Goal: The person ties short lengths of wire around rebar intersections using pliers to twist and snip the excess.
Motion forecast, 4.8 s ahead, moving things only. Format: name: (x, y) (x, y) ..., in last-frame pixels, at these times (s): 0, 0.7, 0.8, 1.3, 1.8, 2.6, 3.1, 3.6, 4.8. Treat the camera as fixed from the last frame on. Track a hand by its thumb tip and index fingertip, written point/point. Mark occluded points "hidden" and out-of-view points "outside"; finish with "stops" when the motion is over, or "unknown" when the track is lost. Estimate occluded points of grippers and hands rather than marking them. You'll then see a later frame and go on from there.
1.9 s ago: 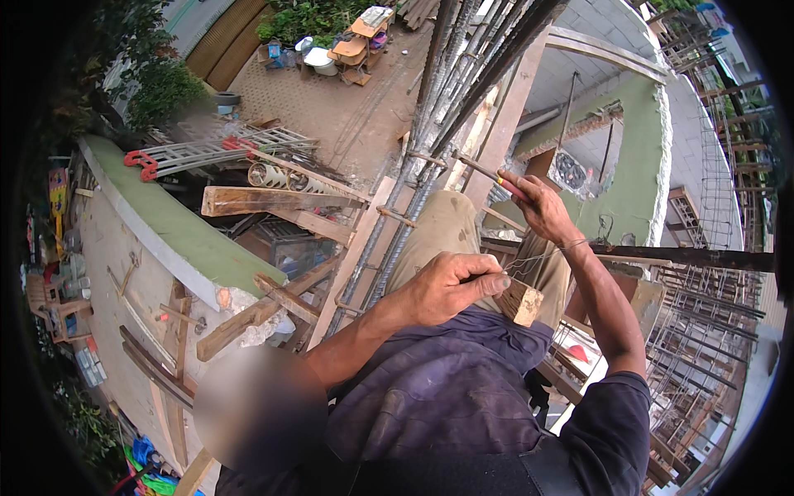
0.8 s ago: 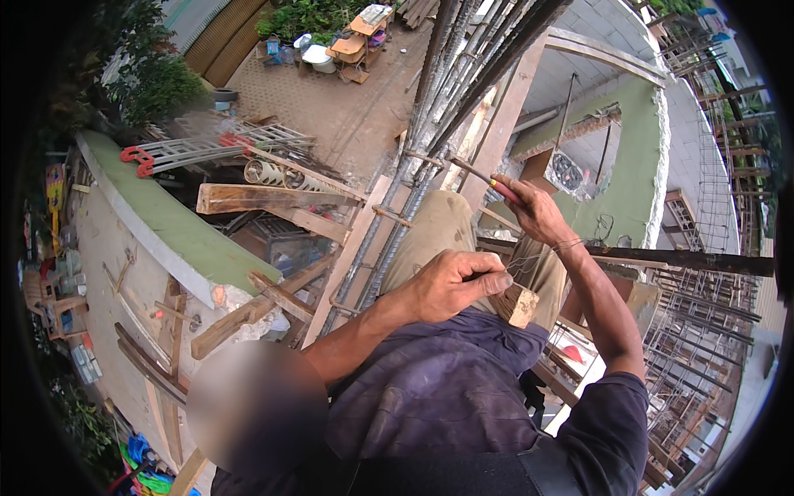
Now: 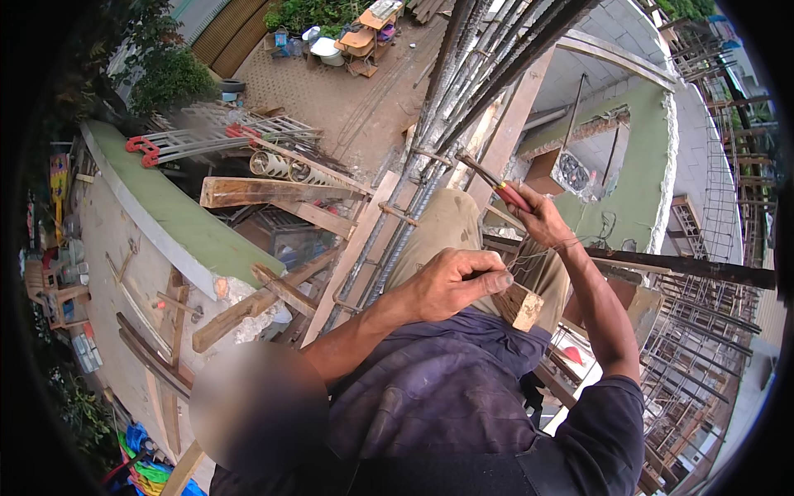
red-handled pliers: (498, 186) (495, 187) (494, 188) (501, 173) (495, 188) (493, 190) (494, 187) (501, 176) (500, 160)
thin tie wire: (533, 255) (537, 256) (540, 255) (528, 245) (534, 247) (533, 244) (533, 241) (534, 244) (488, 224)
left hand: (503, 283)/(501, 286) (510, 280)/(507, 287) (506, 282)/(503, 287) (497, 277)/(497, 283) (498, 275)/(497, 282) (500, 271)/(499, 279) (502, 267)/(499, 278) (503, 269)/(504, 276) (480, 238)/(483, 255)
right hand: (511, 207)/(507, 185) (495, 202)/(508, 205) (494, 207)/(509, 217) (533, 205)/(532, 181) (509, 219)/(510, 180) (498, 204)/(492, 200) (494, 202)/(500, 211) (500, 195)/(500, 190) (492, 169)/(498, 170)

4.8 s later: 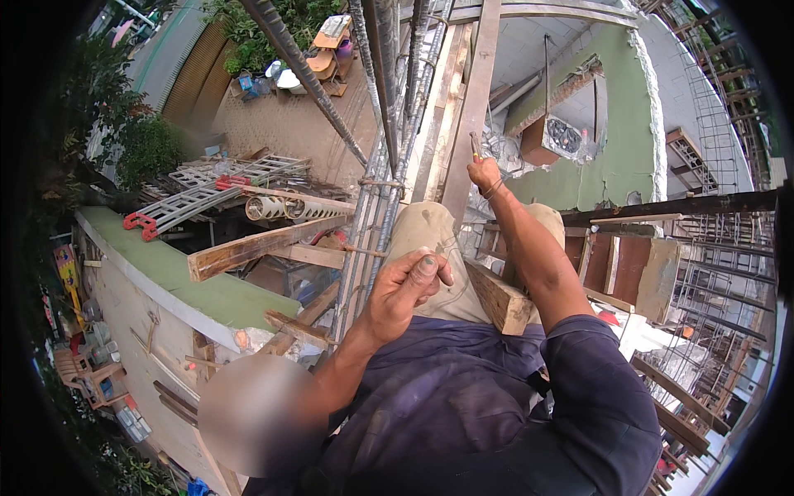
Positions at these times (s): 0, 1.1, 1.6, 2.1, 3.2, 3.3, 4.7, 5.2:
thin tie wire: (442, 246) (475, 169) (479, 203) (464, 174) (441, 162) (380, 81) (334, 160) (341, 171)
left hand: (432, 264)/(445, 278) (462, 202)/(469, 212) (476, 265)/(461, 237) (458, 227)/(458, 209) (290, 168)/(399, 102) (145, 110)/(286, 6) (254, 206)/(259, 203) (249, 216)/(252, 215)
right hand: (471, 164)/(479, 162) (501, 124)/(491, 122) (517, 116)/(508, 125) (499, 121)/(484, 127) (640, 179)/(633, 164) (665, 163)/(655, 149) (488, 110)/(480, 101) (457, 168)/(459, 159)

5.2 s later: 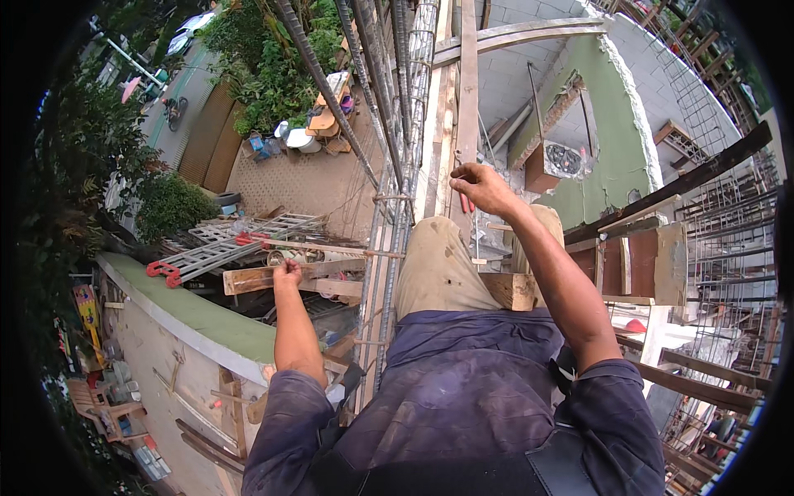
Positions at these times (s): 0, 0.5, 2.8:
left hand: (282, 256)/(285, 255) (308, 245)/(313, 243) (257, 2)/outside
right hand: (453, 182)/(455, 177) (437, 140)/(439, 136) (448, 283)/(449, 278)

